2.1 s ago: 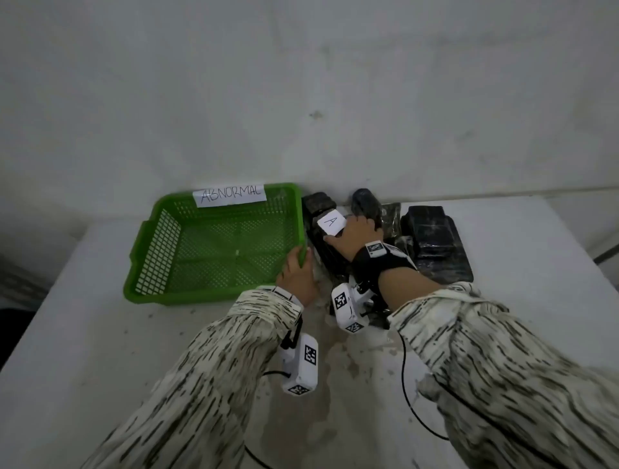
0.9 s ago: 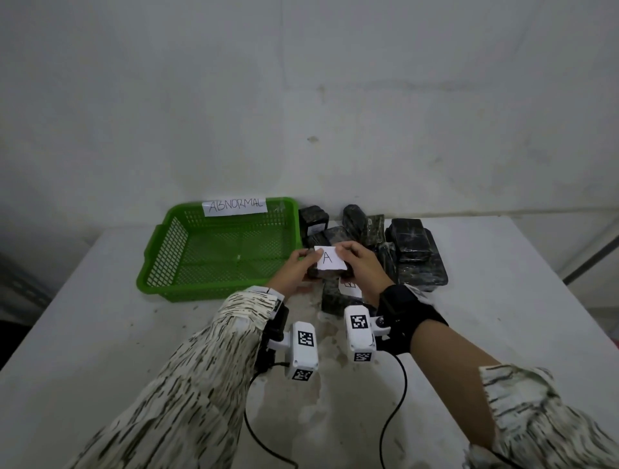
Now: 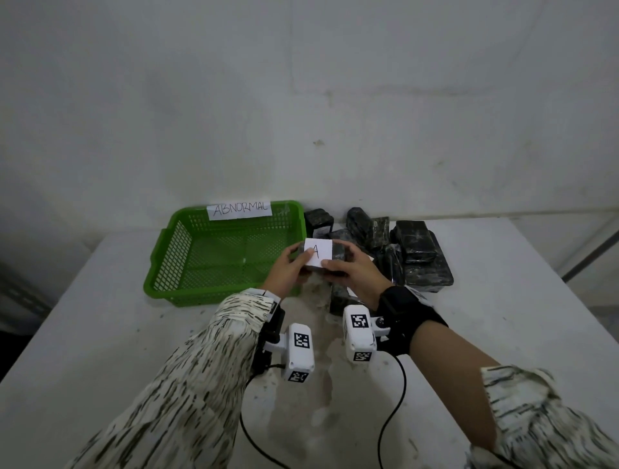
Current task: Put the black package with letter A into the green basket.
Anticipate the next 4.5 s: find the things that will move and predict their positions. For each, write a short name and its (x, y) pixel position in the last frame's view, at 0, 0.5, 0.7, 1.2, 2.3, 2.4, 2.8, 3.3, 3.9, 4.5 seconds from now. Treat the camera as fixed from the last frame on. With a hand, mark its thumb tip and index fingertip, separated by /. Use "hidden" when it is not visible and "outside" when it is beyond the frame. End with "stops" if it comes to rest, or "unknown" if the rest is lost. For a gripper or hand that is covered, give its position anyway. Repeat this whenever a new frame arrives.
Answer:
black package labeled A: (321, 254) (302, 267) (298, 261) (299, 255) (297, 275) (298, 274) (302, 271) (305, 269) (298, 268) (289, 268)
left hand: (311, 251)/(304, 245) (294, 265)/(290, 247) (288, 255)/(283, 242) (289, 260)/(287, 241) (297, 268)/(296, 249) (299, 268)/(295, 249) (286, 256)/(287, 253) (295, 254)/(290, 254) (295, 263)/(285, 250) (291, 251)/(282, 256)
right hand: (320, 262)/(327, 243) (305, 262)/(311, 255) (295, 260)/(300, 251) (299, 255)/(295, 257) (298, 254)/(295, 263) (298, 253)/(298, 263) (301, 256)/(314, 263) (304, 250)/(307, 254) (299, 269)/(298, 256) (298, 266)/(307, 241)

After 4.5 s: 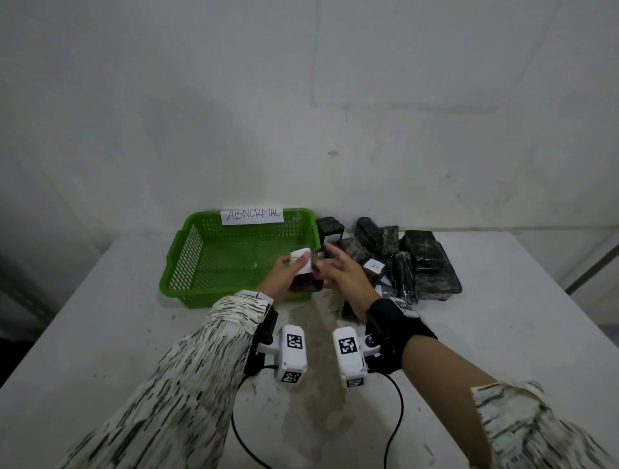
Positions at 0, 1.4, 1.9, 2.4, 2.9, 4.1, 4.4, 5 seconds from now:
black package labeled A: (306, 270) (311, 266) (318, 269) (321, 266) (304, 268) (313, 277) (314, 277) (333, 277)
left hand: (310, 253)/(299, 258) (308, 249)/(301, 240) (321, 267)/(323, 245) (311, 258)/(317, 247) (284, 249)/(294, 257) (314, 265)/(316, 271) (311, 269)/(318, 270) (323, 254)/(323, 266)
right hand: (316, 267)/(324, 244) (308, 266)/(319, 242) (325, 244)/(318, 254) (318, 258)/(313, 258) (319, 263)/(315, 253) (314, 267)/(318, 267) (314, 266)/(312, 265) (344, 247)/(333, 281)

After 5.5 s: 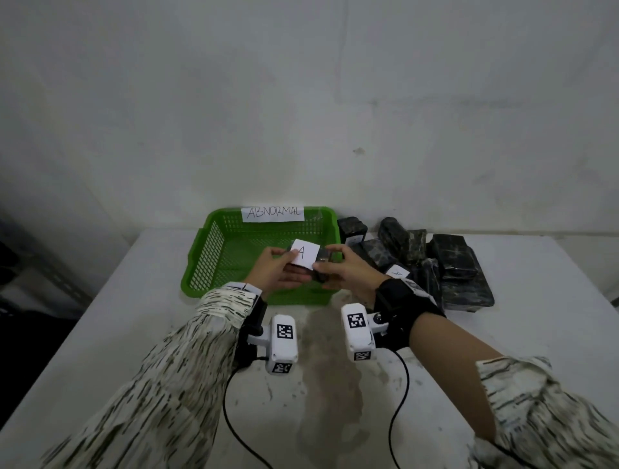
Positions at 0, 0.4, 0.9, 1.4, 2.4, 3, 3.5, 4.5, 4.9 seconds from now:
black package labeled A: (309, 259) (269, 236) (245, 236) (238, 233) stops
flat black package labeled A: (397, 276) (397, 276) (397, 276) (397, 276) hidden (394, 270) (370, 278) (334, 287) (333, 289)
left hand: (298, 250)/(288, 252) (216, 238)/(212, 238) (201, 249)/(201, 245) (204, 243)/(205, 243) (343, 286)/(332, 278) (342, 280)/(331, 275) (349, 256)/(356, 260) (321, 280)/(317, 272) (323, 287)/(316, 273)
right hand: (313, 263)/(323, 250) (276, 235)/(279, 235) (248, 233)/(254, 236) (242, 233)/(250, 233) (383, 264)/(395, 256) (380, 277)/(400, 265) (369, 292)/(373, 267) (330, 287)/(336, 271) (336, 280)/(334, 272)

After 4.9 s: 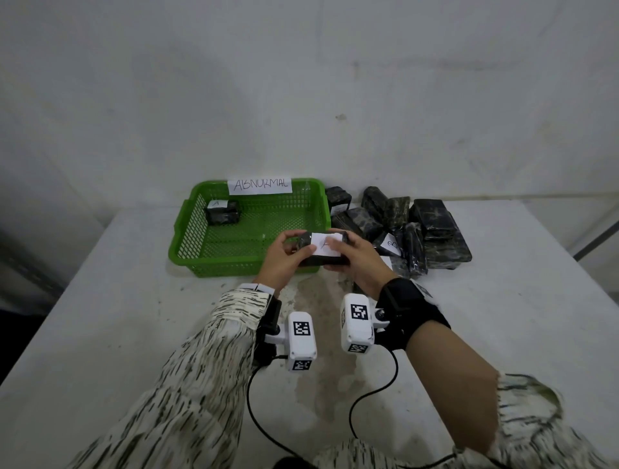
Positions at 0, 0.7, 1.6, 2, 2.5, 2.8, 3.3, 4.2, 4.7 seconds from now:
flat black package labeled A: (324, 248) (315, 245) (323, 248) (316, 250) (317, 255) (321, 253) (316, 261) (321, 258) (322, 254)
left hand: (314, 247)/(307, 233) (312, 240)/(306, 238) (314, 246)/(308, 240) (301, 247)/(299, 238) (320, 251)/(314, 234) (320, 257)/(319, 237) (314, 241)/(317, 247) (321, 253)/(315, 234) (320, 270)/(322, 232)
right hand: (326, 239)/(324, 232) (341, 234)/(335, 229) (326, 252)/(340, 238) (322, 252)/(329, 246) (320, 269)/(323, 243) (325, 249)/(328, 236) (318, 280)/(318, 251) (320, 263)/(323, 245) (322, 248)/(322, 249)

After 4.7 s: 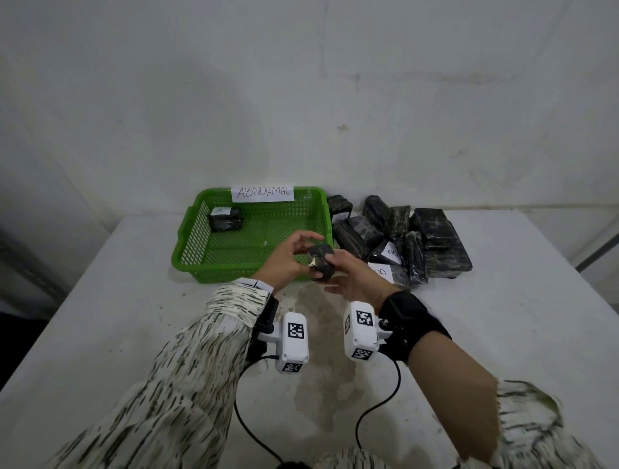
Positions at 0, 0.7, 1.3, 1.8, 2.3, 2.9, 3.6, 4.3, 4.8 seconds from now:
flat black package labeled A: (322, 261) (322, 261) (327, 250) (320, 255) (325, 254) (321, 251) (282, 225) (259, 216) (256, 215)
left hand: (320, 277)/(322, 240) (318, 255)/(323, 251) (314, 245)/(308, 231) (319, 262)/(322, 243) (319, 257)/(322, 241) (309, 267)/(304, 235) (212, 241)/(210, 237) (180, 238)/(175, 234) (180, 240)/(175, 237)
right hand: (323, 256)/(322, 256) (322, 256)/(323, 254) (334, 241)/(330, 245) (320, 253)/(324, 236) (324, 258)/(321, 242) (322, 266)/(331, 237) (290, 226)/(297, 224) (264, 211)/(271, 220) (264, 211)/(271, 214)

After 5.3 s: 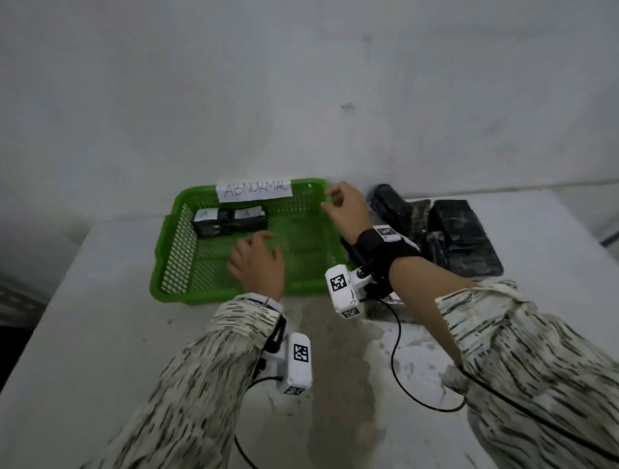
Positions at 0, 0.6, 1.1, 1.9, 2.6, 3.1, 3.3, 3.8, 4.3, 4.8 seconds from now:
mottled black package labeled A: (418, 217) (420, 209) (405, 203) (334, 296) (340, 272) (341, 252) (334, 243) (332, 258) (337, 249) (337, 259)
left hand: (273, 247)/(267, 236) (351, 266)/(330, 254) (344, 261)/(327, 243) (331, 295)/(322, 277) (315, 275)/(313, 255) (329, 243)/(321, 220) (327, 245)/(322, 233) (323, 247)/(329, 243) (316, 244)/(313, 241) (319, 279)/(323, 236)
right hand: (322, 206)/(322, 198) (397, 227)/(414, 202) (400, 212)/(407, 197) (354, 294)/(351, 275) (345, 275)/(354, 255) (337, 245)/(344, 240) (335, 233)/(342, 233) (334, 248)/(335, 243) (331, 268)/(342, 222) (344, 248)/(337, 244)

